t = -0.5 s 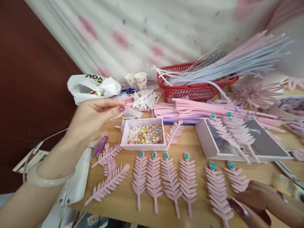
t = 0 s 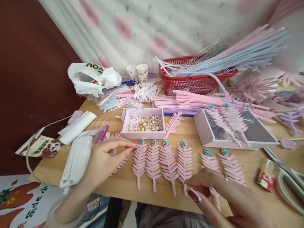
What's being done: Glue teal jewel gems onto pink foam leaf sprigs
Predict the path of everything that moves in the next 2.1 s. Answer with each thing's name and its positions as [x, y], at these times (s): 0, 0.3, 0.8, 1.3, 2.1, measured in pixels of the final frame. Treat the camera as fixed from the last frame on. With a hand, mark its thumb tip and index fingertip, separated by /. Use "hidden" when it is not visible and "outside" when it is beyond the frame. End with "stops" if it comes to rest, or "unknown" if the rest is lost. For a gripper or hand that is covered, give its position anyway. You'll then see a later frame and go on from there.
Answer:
left hand: [132, 149]/[137, 150] [131, 146]/[138, 148] [134, 144]/[141, 147] [135, 144]/[142, 146] [138, 155]/[140, 148]

